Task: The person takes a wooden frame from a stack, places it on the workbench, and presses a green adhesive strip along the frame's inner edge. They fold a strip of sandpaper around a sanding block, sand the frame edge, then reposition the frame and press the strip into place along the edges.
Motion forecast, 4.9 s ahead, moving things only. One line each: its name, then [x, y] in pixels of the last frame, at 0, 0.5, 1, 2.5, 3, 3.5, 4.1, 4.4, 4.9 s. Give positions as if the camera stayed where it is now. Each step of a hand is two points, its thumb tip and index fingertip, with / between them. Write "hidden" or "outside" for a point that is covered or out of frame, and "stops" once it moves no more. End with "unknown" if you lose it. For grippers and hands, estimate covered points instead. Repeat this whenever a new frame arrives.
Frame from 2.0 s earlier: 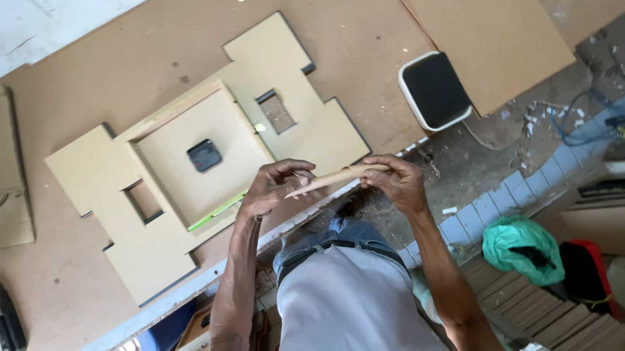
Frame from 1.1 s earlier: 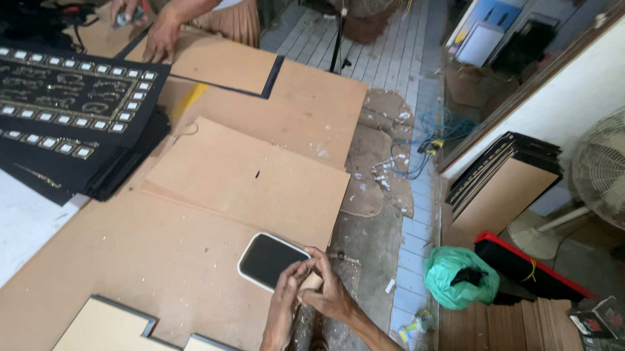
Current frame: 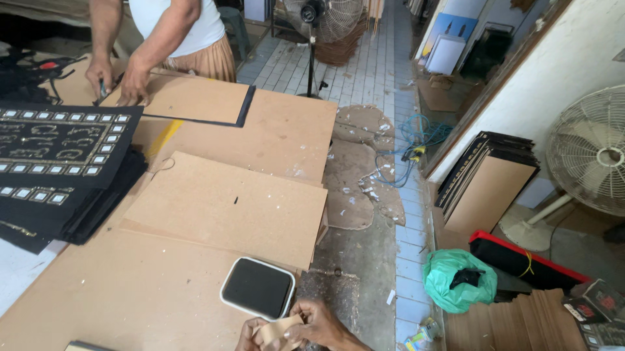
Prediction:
brown paper tape strip: [279, 331] [264, 314] [268, 299] [242, 283] [257, 292] [242, 288] [246, 286] [285, 300] [314, 316]
left hand: [283, 331]/[275, 305] [255, 314]/[235, 303] [253, 288]/[243, 279] [245, 290]/[236, 278] [240, 282]/[229, 264] [295, 324]/[269, 280] [297, 336]/[268, 283] [298, 336]/[268, 283] [284, 317]/[280, 285]
right hand: [288, 332]/[292, 322] [282, 318]/[286, 310] [283, 305]/[292, 296] outside/[241, 299] [282, 326]/[279, 297] [286, 307]/[294, 294] [290, 306]/[302, 306] [323, 319]/[332, 320] [366, 337]/[370, 336]

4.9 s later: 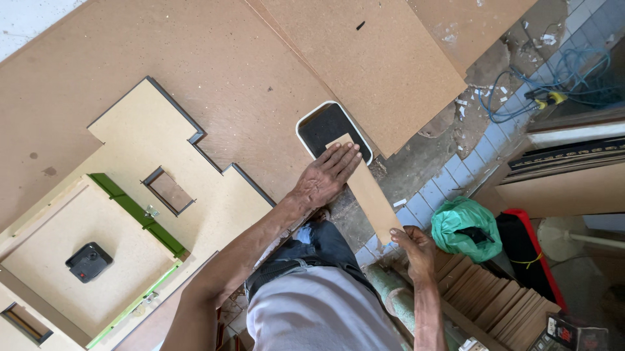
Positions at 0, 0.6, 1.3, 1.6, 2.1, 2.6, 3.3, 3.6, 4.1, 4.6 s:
brown paper tape strip: [365, 191] [389, 163] [192, 270] [180, 259] [172, 263] [173, 258] [172, 264] [173, 262] [167, 280] [166, 276]
left hand: [340, 175]/[361, 149] [377, 169]/[361, 121] [152, 307]/[148, 307] [136, 296]/[129, 299] [126, 295]/[114, 305] [121, 296]/[114, 302] [124, 300]/[115, 305] [124, 302]/[117, 307] [124, 257]/[119, 263] [119, 285]/[118, 292]
right hand: [394, 233]/[397, 234] [413, 185]/[418, 182] [230, 228]/[236, 220] [220, 220]/[228, 212] [212, 223]/[217, 214] [216, 215]/[221, 209] [212, 219]/[215, 214] [217, 216]/[220, 204] [184, 254]/[178, 246] [209, 241]/[193, 236]

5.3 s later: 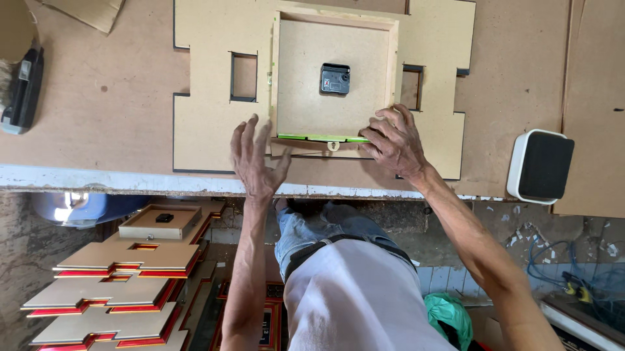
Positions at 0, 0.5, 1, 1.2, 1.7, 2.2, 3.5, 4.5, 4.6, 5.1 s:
left hand: [291, 146]/[271, 123] [283, 140]/[289, 127] [299, 141]/[295, 130] [297, 142]/[296, 130] [312, 146]/[307, 133] [319, 136]/[310, 132] [323, 137]/[312, 129] [312, 167]/[314, 147] [309, 170]/[308, 147] [289, 153]/[274, 136]
right hand: [362, 150]/[364, 136] [379, 145]/[374, 137] [367, 144]/[369, 136] [364, 147]/[368, 136] [347, 145]/[351, 135] [339, 137]/[349, 133] [336, 135]/[338, 130] [324, 182]/[322, 152] [331, 183]/[329, 153] [373, 178]/[374, 152]

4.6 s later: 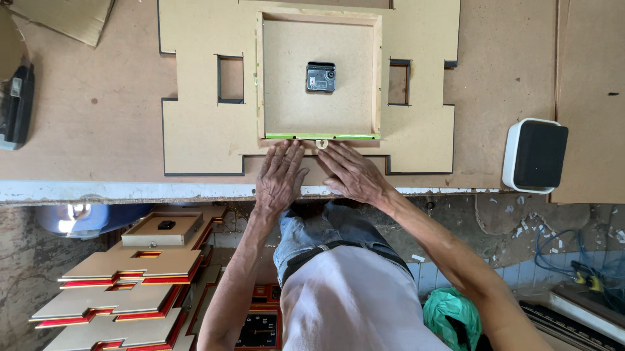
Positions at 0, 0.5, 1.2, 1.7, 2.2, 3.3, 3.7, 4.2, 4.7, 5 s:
brown paper tape strip: [320, 144] [319, 143] [323, 144] [319, 144] [319, 142] [310, 145] [311, 143] [307, 144] [316, 137] [320, 138]
left hand: [304, 170]/[301, 148] [284, 154]/[267, 138] [308, 140]/[301, 131] [309, 136]/[301, 129] [311, 135]/[302, 128] [313, 143]/[300, 128] [306, 140]/[299, 125] [282, 136]/[274, 117] [273, 136]/[274, 120] [265, 135]/[265, 105]
right hand: [326, 182]/[323, 152] [369, 174]/[368, 149] [367, 174]/[366, 149] [325, 135]/[326, 128] [327, 136]/[329, 128] [319, 138]/[323, 133] [319, 140]/[326, 133] [323, 130]/[328, 132] [329, 134]/[330, 124] [364, 164]/[365, 149]

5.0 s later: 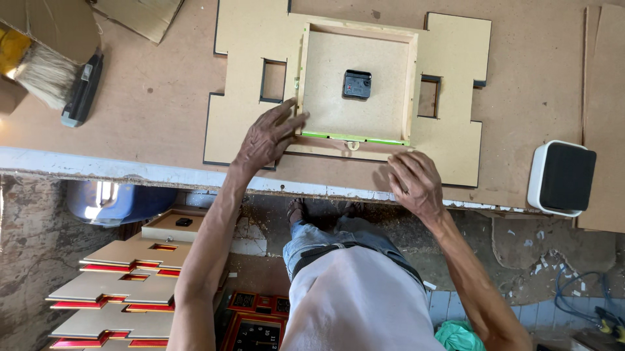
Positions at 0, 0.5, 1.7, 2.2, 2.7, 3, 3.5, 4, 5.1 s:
brown paper tape strip: [349, 147] [342, 156] [332, 153] [328, 150] [337, 147] [345, 146] stops
left hand: [298, 138]/[302, 111] [292, 143]/[287, 129] [389, 157]/[385, 144] [391, 136]/[381, 142] [281, 142]/[269, 126] [304, 139]/[287, 115] [310, 132]/[293, 109] [315, 87]/[301, 57] [284, 96]/[268, 83]
right hand: [389, 175]/[392, 161] [365, 186]/[360, 171] [405, 156]/[406, 144] [398, 171]/[406, 153] [380, 154]/[398, 133] [385, 149]/[391, 138] [383, 145]/[390, 141] [401, 113]/[423, 91] [430, 118]/[431, 98]

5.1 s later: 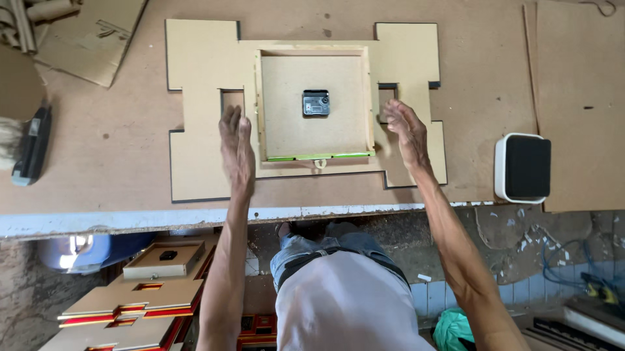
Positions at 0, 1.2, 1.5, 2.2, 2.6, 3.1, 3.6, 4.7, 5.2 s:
notched wooden clock frame: [314, 106] [322, 101] [315, 91] [305, 96] [318, 112] stops
brown paper tape strip: [319, 163] [304, 155] [267, 129] [255, 107] [260, 113] [260, 113] [260, 113] hidden hidden
rolled brown paper tape strip: hidden hidden hidden hidden hidden [52, 8] [115, 12] [491, 250] [495, 205]
left hand: [245, 122]/[229, 109] [267, 111]/[250, 103] [288, 65]/[269, 40] [331, 135]/[325, 128] [328, 139]/[321, 126] [84, 31]/[68, 3] [149, 30]/[146, 19] [485, 272]/[499, 235] [498, 216]/[485, 196]
right hand: [393, 123]/[391, 103] [330, 170]/[342, 162] [299, 189]/[295, 159] [431, 227]/[429, 211] [393, 215]/[386, 203] [360, 215]/[355, 204] [352, 230]/[353, 212] [479, 251]/[485, 234] [478, 233]/[488, 222]

